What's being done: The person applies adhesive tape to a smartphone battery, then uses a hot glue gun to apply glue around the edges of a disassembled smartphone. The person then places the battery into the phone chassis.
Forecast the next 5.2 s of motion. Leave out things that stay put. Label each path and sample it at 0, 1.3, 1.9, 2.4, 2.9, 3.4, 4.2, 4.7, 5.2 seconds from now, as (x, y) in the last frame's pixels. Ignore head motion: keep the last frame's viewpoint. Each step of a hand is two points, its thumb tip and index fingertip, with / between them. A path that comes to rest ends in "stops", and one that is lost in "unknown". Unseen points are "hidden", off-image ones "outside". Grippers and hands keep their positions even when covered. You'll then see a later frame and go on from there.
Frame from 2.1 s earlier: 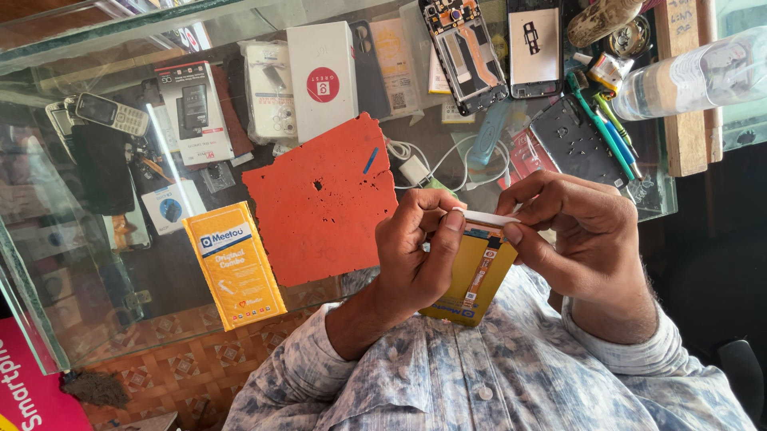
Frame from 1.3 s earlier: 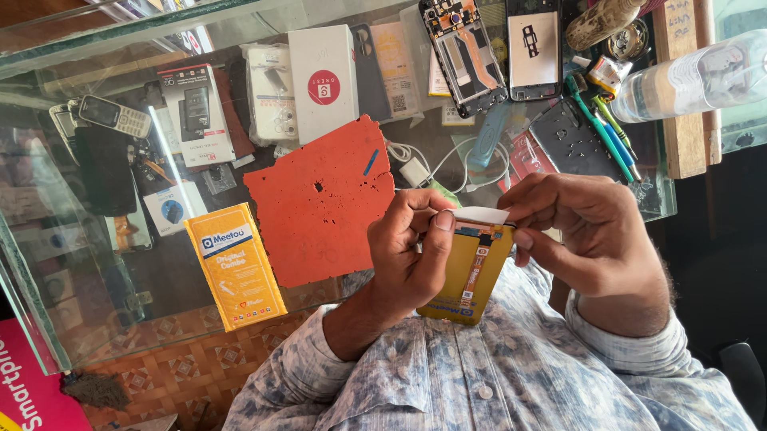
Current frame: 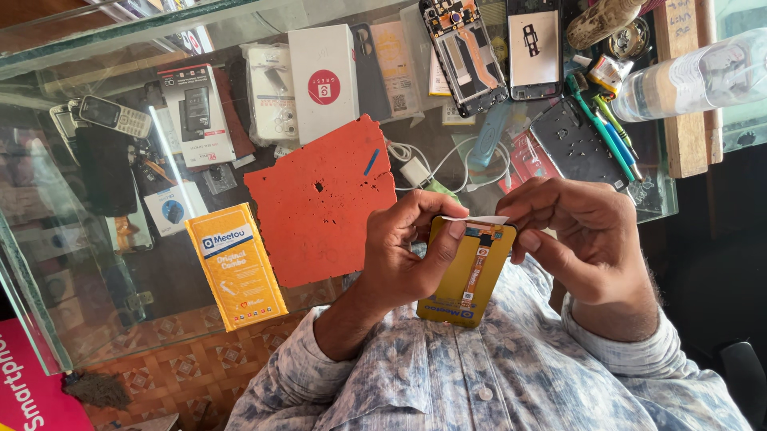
yellow-backed phone screen: (465, 272) (467, 274) (474, 276) (480, 291) (472, 288) (489, 288) (507, 288) (514, 288) (521, 287)
left hand: (459, 225)/(458, 213) (461, 244)/(460, 239) (475, 247)/(466, 235) (467, 278)/(470, 264) (450, 266)/(463, 257) (501, 293)/(500, 263) (510, 299)/(507, 260) (509, 305)/(510, 257) (491, 300)/(502, 273)
right hand: (526, 233)/(509, 213) (504, 252)/(497, 243) (532, 269)/(531, 238) (501, 277)/(502, 272) (498, 263)/(495, 253) (502, 277)/(523, 278) (508, 290)/(518, 279) (509, 293)/(511, 289) (500, 290)/(518, 267)

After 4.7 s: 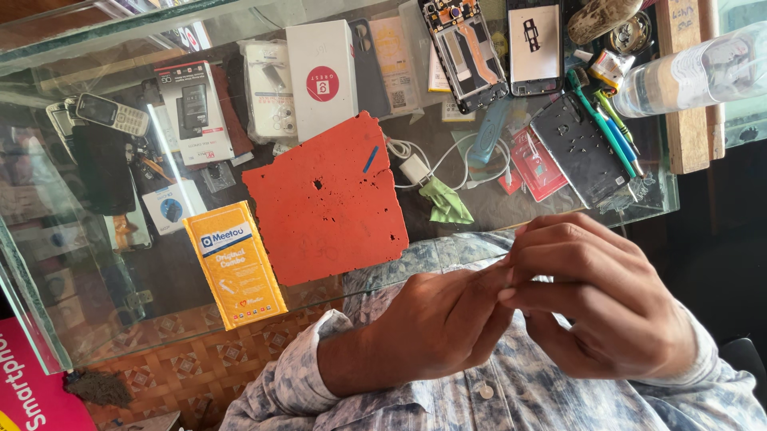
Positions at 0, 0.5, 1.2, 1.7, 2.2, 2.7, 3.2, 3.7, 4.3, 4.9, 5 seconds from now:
yellow-backed phone screen: (517, 287) (525, 287) (508, 285) (476, 254) (489, 174) (475, 170) (426, 177) (317, 186) (273, 181) (249, 179) (249, 179)
red work mat: (326, 201) (326, 201) (326, 201) (326, 201) (330, 204) (396, 194) (427, 182) stops
yellow Meetoo package: (236, 265) (236, 265) (236, 265) (236, 265) (236, 265) (236, 265) (225, 287) (273, 201) (292, 182) (257, 179) (257, 179)
disassembled phone chassis: (464, 50) (464, 50) (464, 50) (464, 50) (464, 50) (464, 50) (464, 50) (464, 50) (464, 50) (457, 47) (436, 86)
left hand: (511, 304)/(512, 256) (494, 299)/(504, 273) (492, 291)/(476, 284) (340, 223)/(344, 210) (327, 228)/(257, 218) (354, 192)/(327, 173) (224, 262)/(159, 267) (249, 187)/(233, 178) (247, 187)/(228, 166) (256, 196)/(248, 173) (325, 188)/(298, 157)
right hand: (512, 293)/(514, 289) (502, 290)/(520, 266) (498, 290)/(503, 273) (529, 217)/(526, 204) (548, 187)/(557, 131) (520, 202)/(541, 161) (472, 203)/(465, 174) (350, 221)/(347, 177) (409, 91)/(446, 45) (453, 92)/(490, 39) (443, 131)/(473, 82)

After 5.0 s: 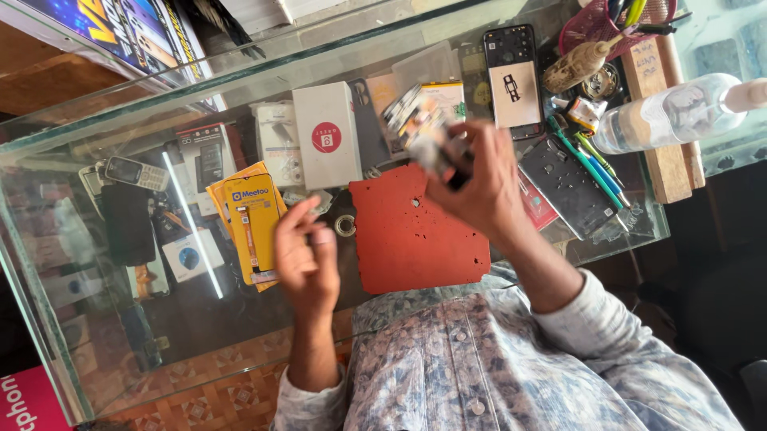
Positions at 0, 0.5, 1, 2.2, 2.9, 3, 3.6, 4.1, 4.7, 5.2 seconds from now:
disassembled phone chassis: (425, 135) (401, 239) (398, 243) (396, 227) (396, 227) (396, 227) (396, 227) (396, 227) (396, 227) (409, 232)
yellow glue tube: (584, 113) (584, 113) hidden (433, 265) (429, 264) (431, 263) (438, 248) (443, 255) (472, 216) (456, 224)
left hand: (327, 230)/(303, 203) (397, 216)/(388, 202) (397, 213)/(380, 196) (432, 244)/(424, 253) (428, 246)/(425, 247) (429, 246)/(427, 246) (451, 274)/(423, 223) (404, 257)/(402, 274) (380, 197)/(348, 176) (409, 197)/(396, 182)
right hand: (435, 174)/(458, 131) (553, 145)/(571, 126) (581, 136)/(592, 108) (441, 250)/(437, 223) (441, 264)/(435, 238) (437, 254)/(436, 239) (447, 255)/(440, 229) (449, 256)/(443, 244) (472, 227)/(464, 213) (456, 229)/(446, 221)

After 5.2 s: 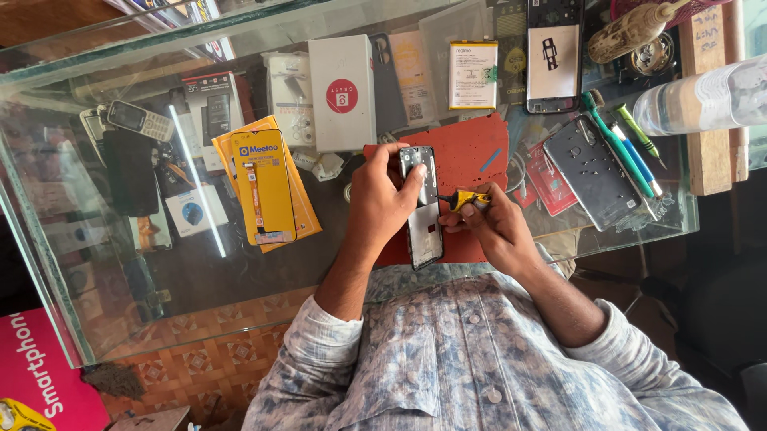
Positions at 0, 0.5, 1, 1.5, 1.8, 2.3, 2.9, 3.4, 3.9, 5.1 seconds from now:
yellow glue tube: (469, 200) (451, 168) (440, 166) (439, 164) (438, 163) (440, 162) (442, 165) (452, 161) (448, 149) (443, 154)
left hand: (422, 168)/(409, 152) (404, 170)/(402, 160) (406, 170)/(403, 160) (406, 170)/(403, 160) (406, 170)/(403, 160) (406, 170)/(402, 160) (406, 171)/(403, 160) (401, 146)/(395, 138) (404, 147)/(405, 136) (402, 147)/(406, 136)
right hand: (469, 206)/(459, 196) (449, 177)/(461, 168) (434, 173)/(449, 163) (435, 172)/(450, 164) (436, 171)/(449, 163) (439, 171)/(450, 161) (439, 171)/(451, 163) (449, 168)/(455, 149) (444, 155)/(454, 146) (442, 163)/(449, 146)

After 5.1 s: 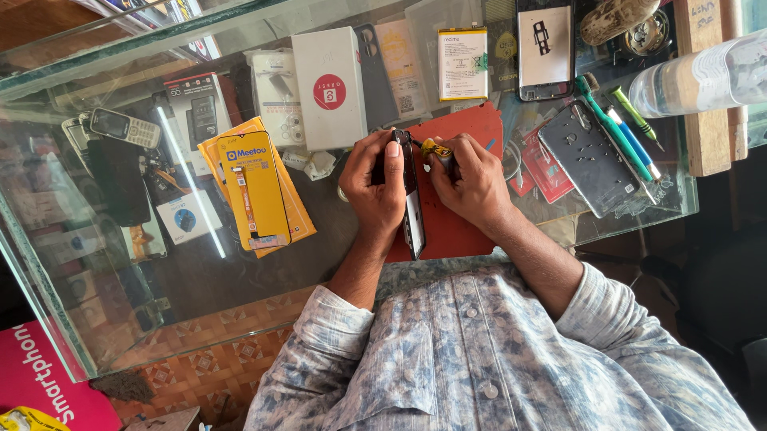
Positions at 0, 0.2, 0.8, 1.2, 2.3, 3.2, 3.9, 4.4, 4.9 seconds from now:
yellow glue tube: (435, 150) (435, 151) (436, 158) (437, 162) (440, 174) (441, 186) (443, 197) (446, 204) (447, 213)
right hand: (434, 159)/(440, 141) (435, 160)/(440, 144) (436, 165)/(441, 149) (437, 169)/(442, 154) (440, 182)/(443, 167) (441, 195)/(446, 181) (441, 205)/(447, 193) (444, 211)/(447, 197) (446, 220)/(449, 206)

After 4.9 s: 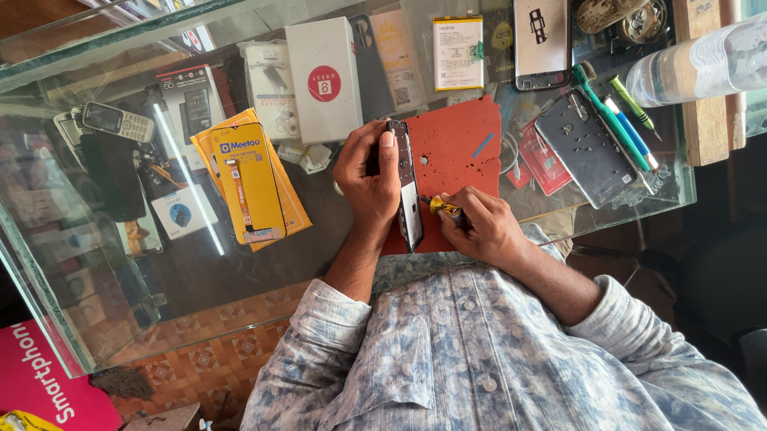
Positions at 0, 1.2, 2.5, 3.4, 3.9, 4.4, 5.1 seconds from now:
disassembled phone chassis: (407, 186) (406, 185) (405, 184) (407, 186) (407, 186) (406, 185) (374, 155)
yellow glue tube: (445, 208) (448, 224) (451, 242) (441, 176) (443, 179) (442, 175) (487, 149)
left hand: (387, 135)/(391, 126) (387, 134)/(390, 125) (386, 134)/(389, 125) (386, 137)/(390, 126) (386, 136)/(389, 126) (386, 135)/(388, 126) (346, 160)/(335, 150)
right hand: (444, 215)/(446, 201) (449, 234)/(451, 219) (454, 248)/(453, 235) (440, 185)/(447, 175) (440, 188)/(449, 179) (440, 184)/(448, 172) (481, 158)/(483, 139)

